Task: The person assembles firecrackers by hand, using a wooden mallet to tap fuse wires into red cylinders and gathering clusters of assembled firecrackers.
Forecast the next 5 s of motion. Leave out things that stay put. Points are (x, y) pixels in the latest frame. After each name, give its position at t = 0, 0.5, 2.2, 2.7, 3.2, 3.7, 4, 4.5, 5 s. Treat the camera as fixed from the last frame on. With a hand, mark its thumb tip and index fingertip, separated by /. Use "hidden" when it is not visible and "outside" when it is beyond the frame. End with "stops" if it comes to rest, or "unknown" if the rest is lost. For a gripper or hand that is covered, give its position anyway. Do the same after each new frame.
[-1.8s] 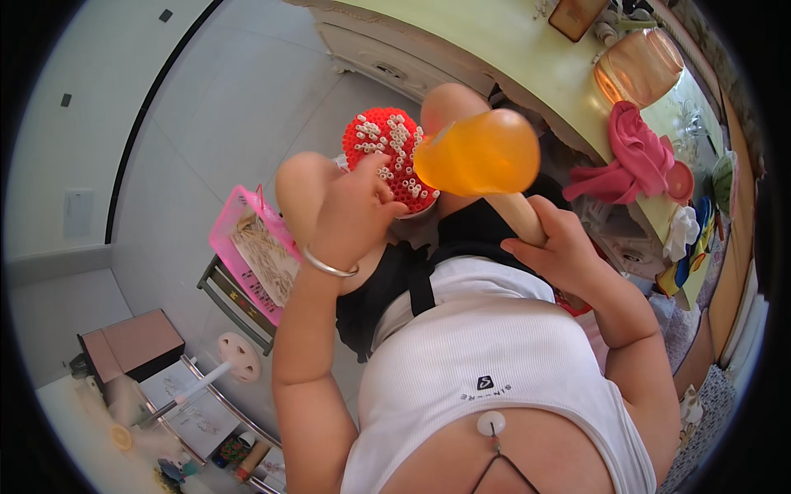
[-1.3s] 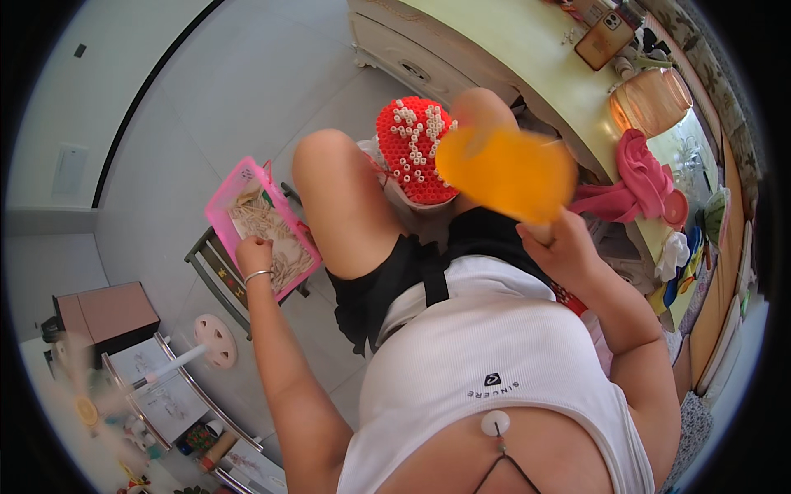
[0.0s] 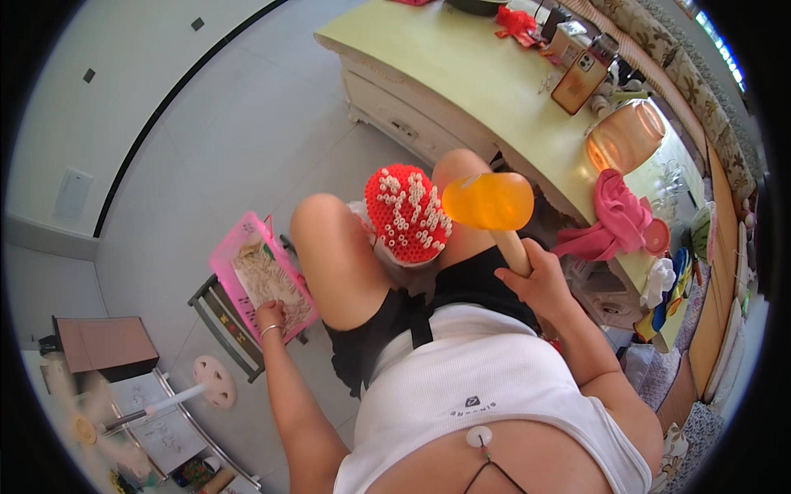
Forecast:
orange-headed mallet with wooden handle: (493, 211) (487, 216) (490, 224) (458, 253) (483, 230) (497, 230) (489, 238) (471, 248) (493, 231)
small white tube: hidden hidden hidden (367, 254) (399, 253) (433, 252) (437, 255) (435, 260) (436, 254)
left hand: (280, 300)/(282, 307) (320, 261)/(318, 253) (435, 256)/(436, 254) (366, 238)/(359, 244) (393, 255)/(392, 249) (424, 258)/(425, 252) stops
right hand: (497, 275)/(510, 254) (491, 291)/(502, 273) (503, 292)/(514, 275) (491, 300)/(506, 285) (497, 298)/(512, 285) (507, 301)/(520, 289) (502, 304)/(518, 292) (498, 297)/(513, 285) (503, 296)/(520, 284)

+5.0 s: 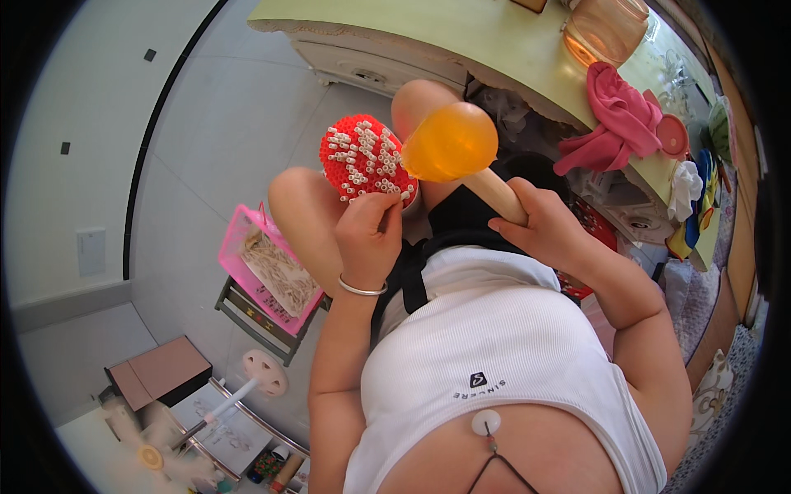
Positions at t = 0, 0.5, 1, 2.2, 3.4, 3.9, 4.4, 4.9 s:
orange-headed mallet with wooden handle: (461, 153) (446, 162) (456, 155) (434, 206) (426, 184) (456, 144) (457, 150) (393, 203)
left hand: (396, 203)/(394, 198) (388, 201)/(385, 197) (389, 200)/(389, 195) (293, 230)/(289, 227) (249, 278)/(252, 272) (362, 215)/(358, 209) (380, 206)/(383, 207) (326, 227)/(329, 218)
right hand: (492, 226)/(510, 208) (491, 220)/(505, 199) (493, 227)/(502, 203) (481, 241)/(490, 218) (477, 238)/(485, 216) (486, 225)/(496, 208) (486, 231)/(497, 215) (455, 235)/(467, 215)

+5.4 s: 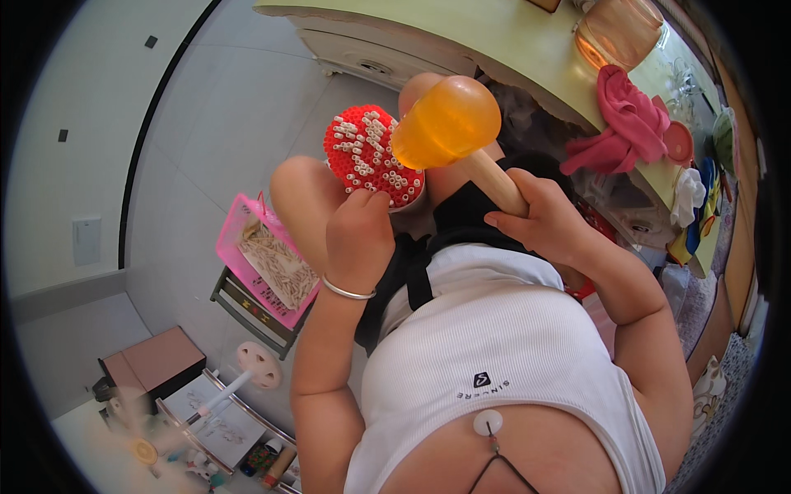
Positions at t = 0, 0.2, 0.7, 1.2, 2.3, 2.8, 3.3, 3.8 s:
orange-headed mallet with wooden handle: (459, 136) (456, 142) (455, 188) (435, 189) (447, 168) (446, 161) (449, 165) (439, 171)
left hand: (382, 208)/(385, 204) (392, 208)/(395, 206) (281, 231)/(275, 221) (309, 281)/(304, 282) (371, 211)/(371, 204) (369, 206)/(369, 200) (370, 210)/(368, 205) (374, 204)/(375, 196)
right hand: (489, 221)/(503, 201) (487, 226)/(502, 208) (479, 242)/(493, 217) (480, 243)/(492, 219) (486, 239)/(501, 219) (483, 233)/(500, 214) (485, 235)/(498, 215) (478, 240)/(490, 217)

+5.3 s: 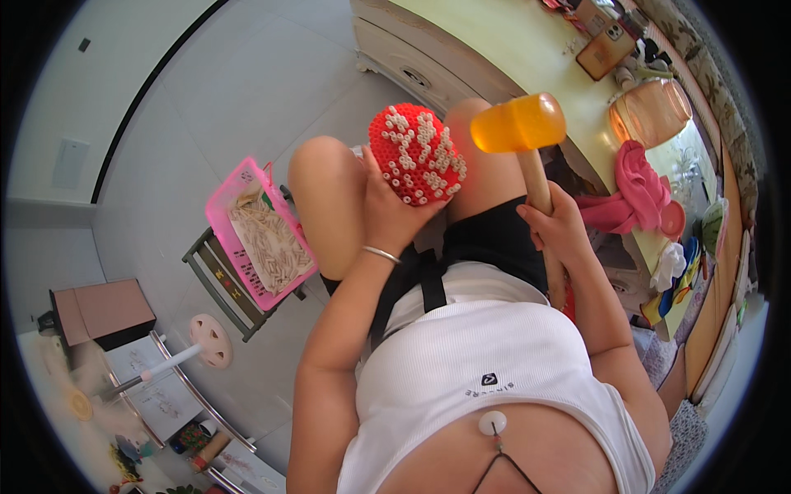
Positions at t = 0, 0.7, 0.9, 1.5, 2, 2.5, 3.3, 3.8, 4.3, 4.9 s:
orange-headed mallet with wooden handle: (525, 143) (503, 147) (507, 148) (510, 151) (507, 150) (517, 145) (501, 152) (537, 133) (516, 136) (510, 142)
small white tube: hidden hidden hidden (374, 192) (384, 199) (394, 217) (418, 182) (418, 196) hidden hidden
left hand: (446, 200)/(364, 144) (416, 191)/(391, 154) (412, 190)/(398, 156) (413, 190)/(380, 177) (391, 199)/(380, 194) (420, 196)/(416, 204) (430, 170)/(424, 182) (414, 218)/(413, 194) (356, 192)/(354, 180) (280, 250)/(270, 251)
right hand: (518, 207)/(528, 204) (501, 201)/(507, 203) (501, 200)/(508, 201) (502, 201)/(507, 202) (501, 201)/(507, 201) (517, 218)/(524, 212) (528, 230)/(535, 207) (534, 216)/(544, 203) (515, 197)/(521, 194) (505, 194)/(507, 194)

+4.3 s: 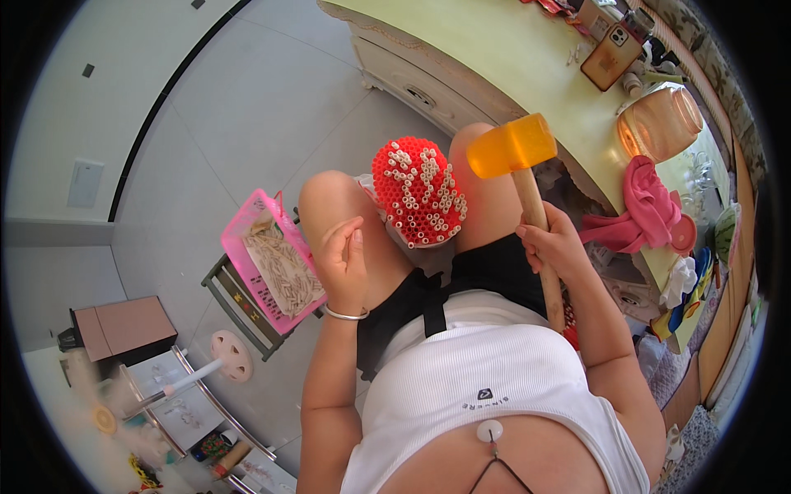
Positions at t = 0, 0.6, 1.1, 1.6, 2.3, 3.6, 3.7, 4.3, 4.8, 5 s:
orange-headed mallet with wooden handle: (519, 165) (514, 169) (512, 168) (513, 168) (511, 162) (403, 184) (400, 178) (433, 172) (464, 166) (450, 179)
left hand: (361, 231)/(358, 218) (296, 273)/(287, 274) (271, 269)/(269, 267) (383, 196)/(378, 188) (393, 202)/(390, 196) (325, 194)/(320, 184) (320, 196)/(316, 186) (380, 206)/(380, 197) (398, 207)/(398, 202) (401, 205)/(400, 199)
right hand: (518, 230)/(525, 225) (509, 224)/(511, 223) (510, 224)/(513, 223) (509, 225)/(512, 224) (510, 226)/(514, 220) (475, 242)/(486, 221) (475, 240)/(486, 218) (485, 240)/(502, 218) (497, 238)/(505, 220) (494, 246)/(501, 222)

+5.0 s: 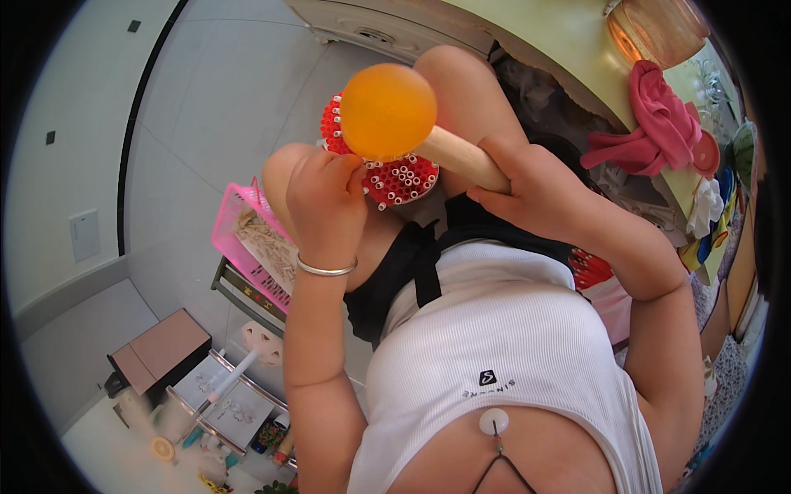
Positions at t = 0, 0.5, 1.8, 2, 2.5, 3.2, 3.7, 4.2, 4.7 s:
orange-headed mallet with wooden handle: (405, 123) (365, 139) (450, 114) (450, 112) (459, 110) (446, 128) (435, 153) (427, 116) (474, 107)
thin wooden stick: hidden hidden (247, 246) (231, 238) (346, 169) (369, 155) (354, 140) (367, 154) (246, 164)
left hand: (358, 167)/(355, 161) (280, 204)/(279, 194) (271, 263)/(274, 263) (246, 276)/(243, 268) (298, 163)/(293, 160) (329, 131)/(325, 127) (326, 129)/(319, 126) (321, 135)/(311, 130) (228, 186)/(234, 187)
right hand: (478, 193)/(482, 162) (468, 186)/(473, 153) (490, 198)/(500, 174) (488, 197)/(499, 179) (492, 196)/(502, 172) (479, 222)/(485, 181) (475, 206)/(482, 176) (469, 201)/(480, 167) (500, 192)/(513, 158)

